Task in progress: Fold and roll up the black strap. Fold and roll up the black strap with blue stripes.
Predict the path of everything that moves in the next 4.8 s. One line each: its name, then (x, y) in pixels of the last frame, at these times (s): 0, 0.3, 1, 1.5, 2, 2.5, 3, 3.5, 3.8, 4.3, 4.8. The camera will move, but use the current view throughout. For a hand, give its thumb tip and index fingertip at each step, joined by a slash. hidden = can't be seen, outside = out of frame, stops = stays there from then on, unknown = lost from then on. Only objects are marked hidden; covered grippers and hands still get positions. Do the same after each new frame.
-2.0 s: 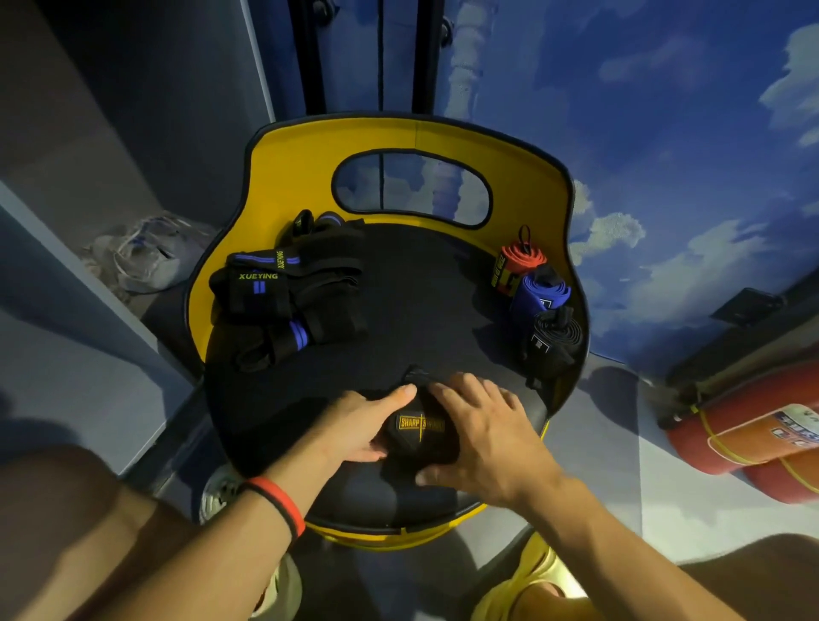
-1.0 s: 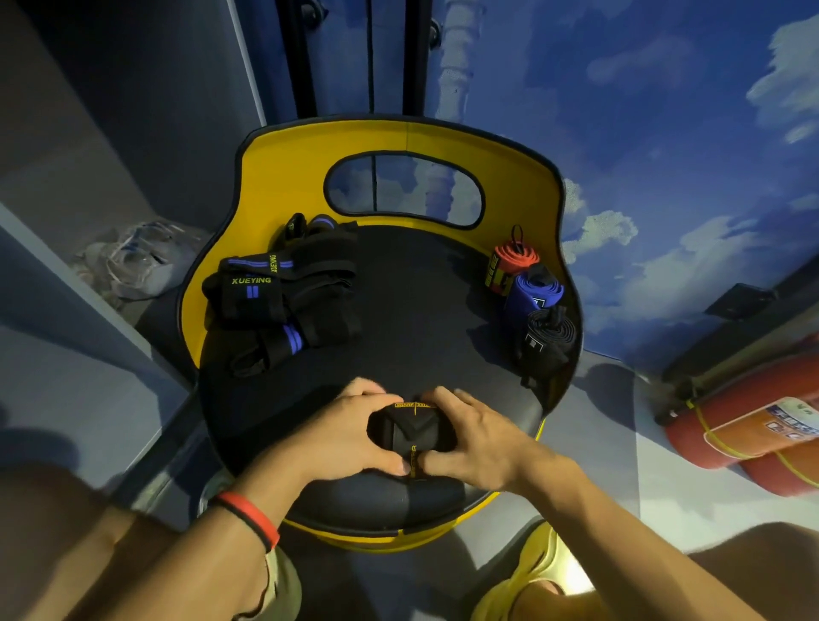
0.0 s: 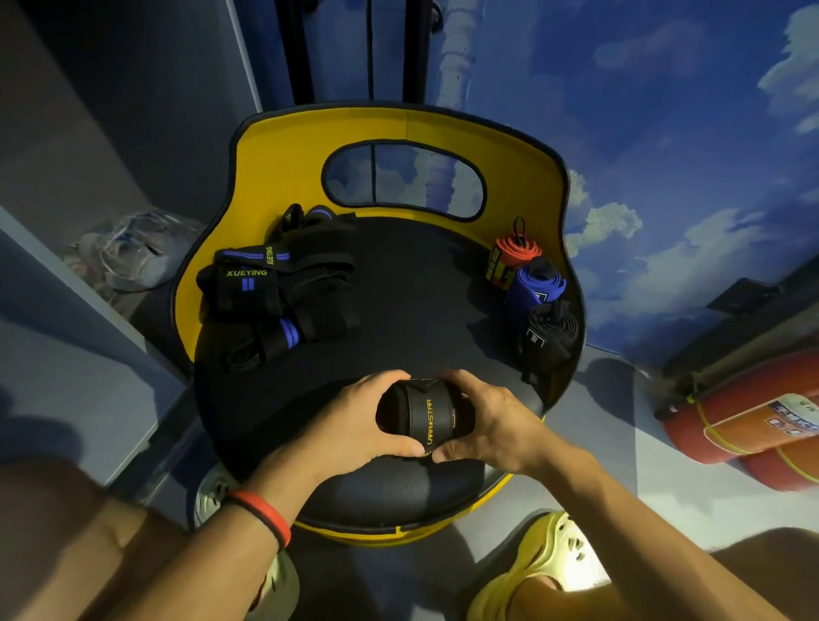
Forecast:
rolled black strap with yellow lettering: (425, 411) (424, 410) (415, 403) (417, 404) (415, 404) (409, 421) (415, 407) (448, 270) (469, 225) (473, 225) (467, 223)
left hand: (418, 448)/(410, 370) (417, 450)/(416, 370) (425, 411)/(409, 347) (429, 406)/(411, 347) (430, 422)/(405, 358) (332, 407)/(360, 357) (348, 380)/(359, 344) (392, 325)/(393, 299) (411, 312)/(411, 289) (428, 316)/(424, 295) (422, 312)/(420, 290)
right hand: (434, 457)/(433, 380) (430, 455)/(438, 352) (427, 442)/(426, 370) (434, 371)/(424, 378) (454, 395)/(438, 371) (433, 430)/(415, 380) (425, 382)/(434, 389) (459, 243)/(458, 248) (481, 199)/(479, 200) (487, 206)/(493, 211) (468, 224)/(484, 214)

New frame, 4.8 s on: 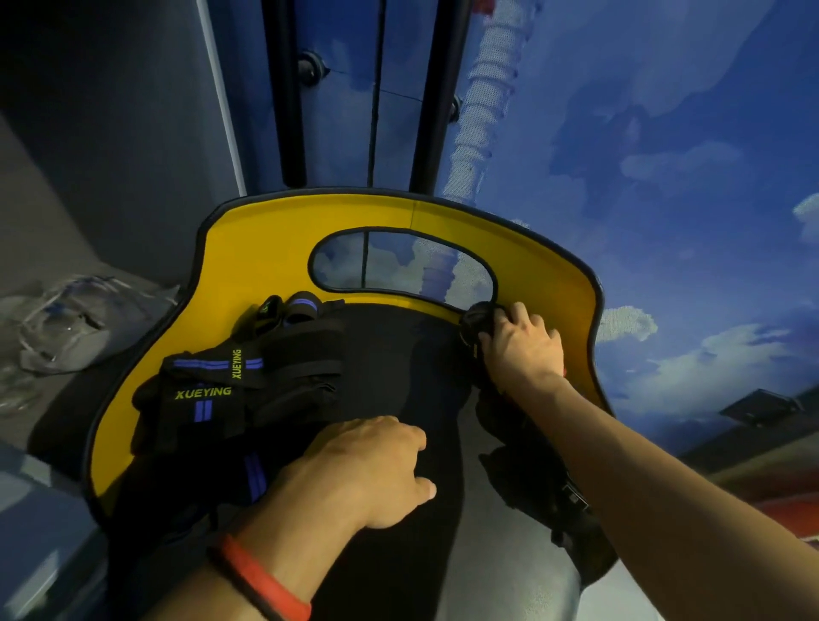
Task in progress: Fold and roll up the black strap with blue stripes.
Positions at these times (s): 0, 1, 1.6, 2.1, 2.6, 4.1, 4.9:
black strap with blue stripes: (255, 362) (256, 357) (379, 442) (366, 538) (406, 550) (450, 550) (403, 476)
black strap with blue stripes: (203, 414) (203, 414) (203, 414) (203, 414) (203, 414) (184, 402) (189, 404)
loose plain black strap: (294, 399) (294, 399) (294, 399) (317, 440) (327, 471) (278, 381) (267, 372)
left hand: (441, 477)/(432, 432) (266, 474)/(269, 427) (234, 554)/(254, 468) (309, 601)/(364, 478) (304, 562)/(325, 451) (302, 440)/(302, 341) (371, 419)/(387, 353)
right hand: (482, 332)/(497, 318) (310, 399)/(292, 352) (448, 443)/(436, 410) outside (436, 615)/(433, 526) (437, 596)/(453, 580) (442, 601)/(429, 570)

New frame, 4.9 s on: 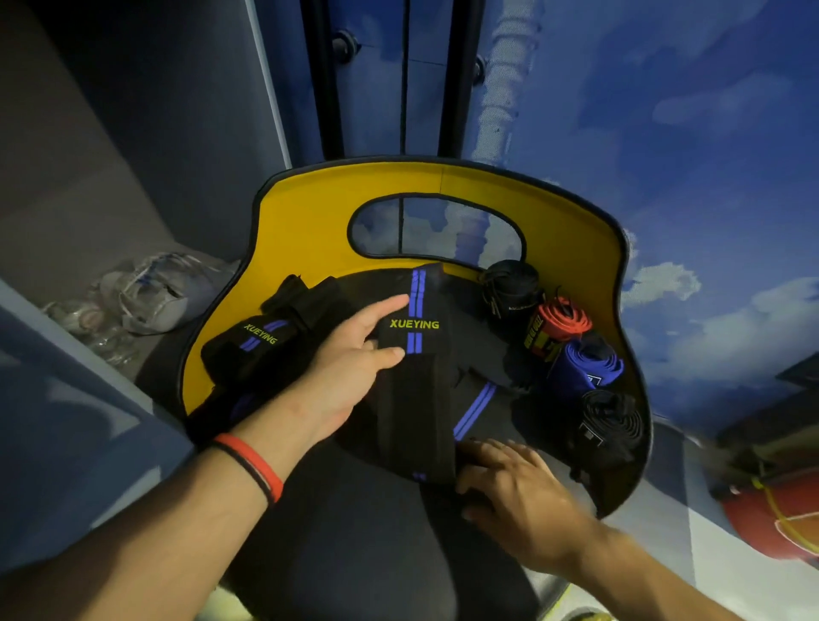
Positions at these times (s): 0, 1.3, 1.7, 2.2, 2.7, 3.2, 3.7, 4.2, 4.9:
black strap with blue stripes: (420, 391) (473, 461) (465, 388) (430, 398) stops
black strap with blue stripes: (251, 346) (251, 346) (251, 346) (257, 341) (270, 353) (288, 356) (403, 386) (445, 437) (466, 438)
loose plain black strap: (311, 314) (311, 314) (309, 319) (298, 329) stops
left hand: (398, 357)/(412, 300) (454, 405)/(445, 344) (381, 360)/(364, 327) (256, 366)/(238, 321) (272, 381)/(262, 342) (296, 317)/(306, 257) (358, 314)/(364, 326) (431, 355)/(435, 329) (459, 346)/(467, 298)
right hand: (461, 510)/(452, 488) (462, 507)/(458, 431) (413, 450)/(411, 383) (303, 407)/(310, 353) (298, 420)/(306, 370) (319, 336)/(330, 320) (417, 320)/(409, 335) (453, 407)/(440, 372) (495, 528)/(495, 551)

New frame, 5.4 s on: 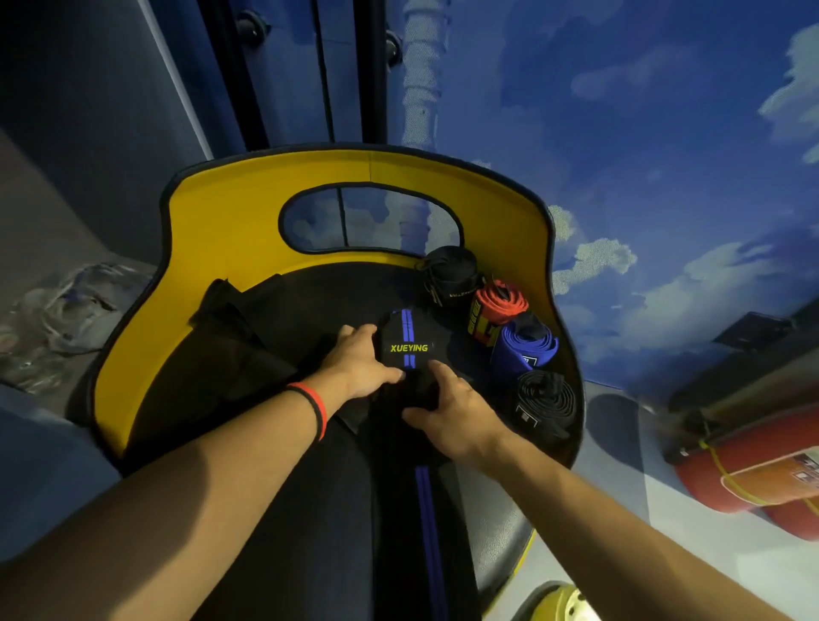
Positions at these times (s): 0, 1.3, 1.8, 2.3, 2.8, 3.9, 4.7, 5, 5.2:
black strap with blue stripes: (420, 461) (338, 477) (308, 379) (306, 448) (295, 449) (322, 420) (338, 366) (321, 347) (329, 375)
black strap with blue stripes: (417, 448) (383, 408) (383, 393) (379, 386) (389, 387) (369, 387) (383, 372) (364, 356) (374, 383)
left hand: (401, 377)/(372, 325) (335, 303)/(341, 280) (338, 316)/(344, 289) (347, 319)/(357, 290) (355, 313)/(363, 273) (344, 297)/(347, 278) (350, 280)/(360, 260) (356, 249)/(372, 273) (379, 270)/(382, 306)
right hand: (404, 411)/(427, 356) (393, 342)/(387, 320) (408, 295)/(424, 299) (409, 268)/(416, 263) (421, 264)/(423, 264) (401, 279)/(404, 252) (407, 271)/(397, 267) (422, 262)/(397, 264) (420, 259)/(398, 265)

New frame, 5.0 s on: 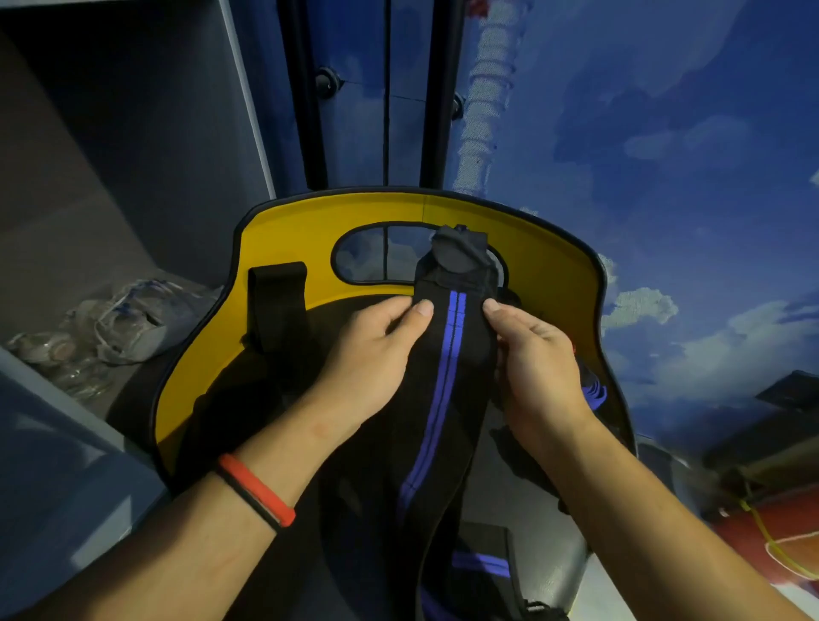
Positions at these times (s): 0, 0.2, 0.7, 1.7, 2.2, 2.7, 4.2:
black strap with blue stripes: (438, 397) (447, 425) (402, 397) (435, 449) (429, 452) (431, 480) (440, 478)
black strap with blue stripes: (438, 397) (447, 425) (402, 397) (435, 449) (429, 452) (431, 480) (440, 478)
left hand: (433, 294)/(439, 315) (451, 314)/(447, 347) (361, 261)/(377, 298) (408, 384)/(423, 353) (406, 405)/(407, 352) (422, 419)/(426, 405) outside/(438, 620)
right hand: (489, 308)/(464, 308) (487, 305)/(464, 308) (411, 385)/(393, 390) (467, 584)/(457, 556) (469, 561)/(432, 457) outside/(422, 551) outside/(456, 613)

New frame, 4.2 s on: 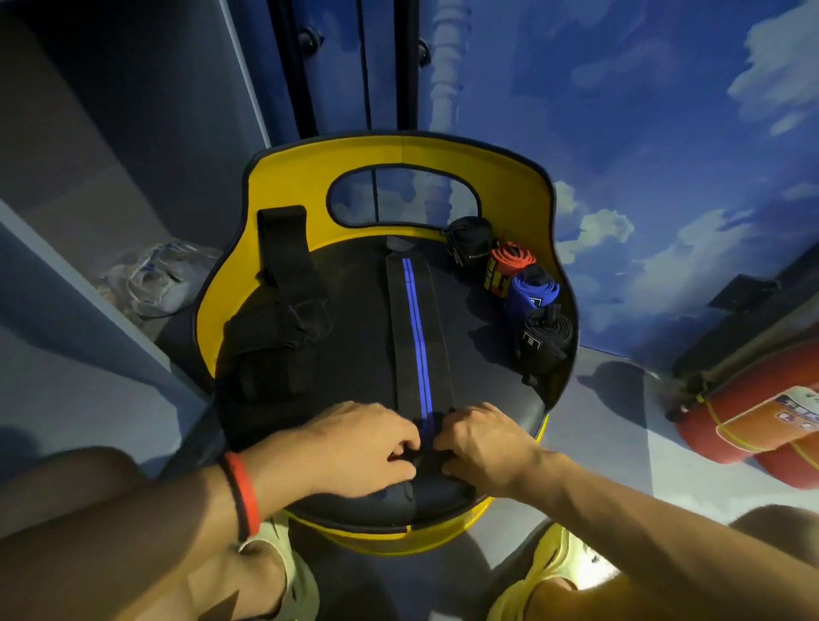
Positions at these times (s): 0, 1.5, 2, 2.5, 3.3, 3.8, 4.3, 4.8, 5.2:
left hand: (417, 463)/(422, 439) (424, 463)/(423, 468) (405, 481)/(419, 472) (415, 460)/(417, 463) (414, 455)/(421, 452) (411, 435)/(413, 436) (409, 445)/(412, 430) (421, 451)/(417, 431) (418, 425)/(402, 423)
right hand: (442, 463)/(439, 447) (451, 470)/(446, 459) (443, 452)/(441, 462) (445, 455)/(446, 456) (447, 435)/(448, 440) (449, 454)/(448, 437) (447, 431)/(441, 429) (444, 437)/(442, 435) (447, 451)/(444, 433)

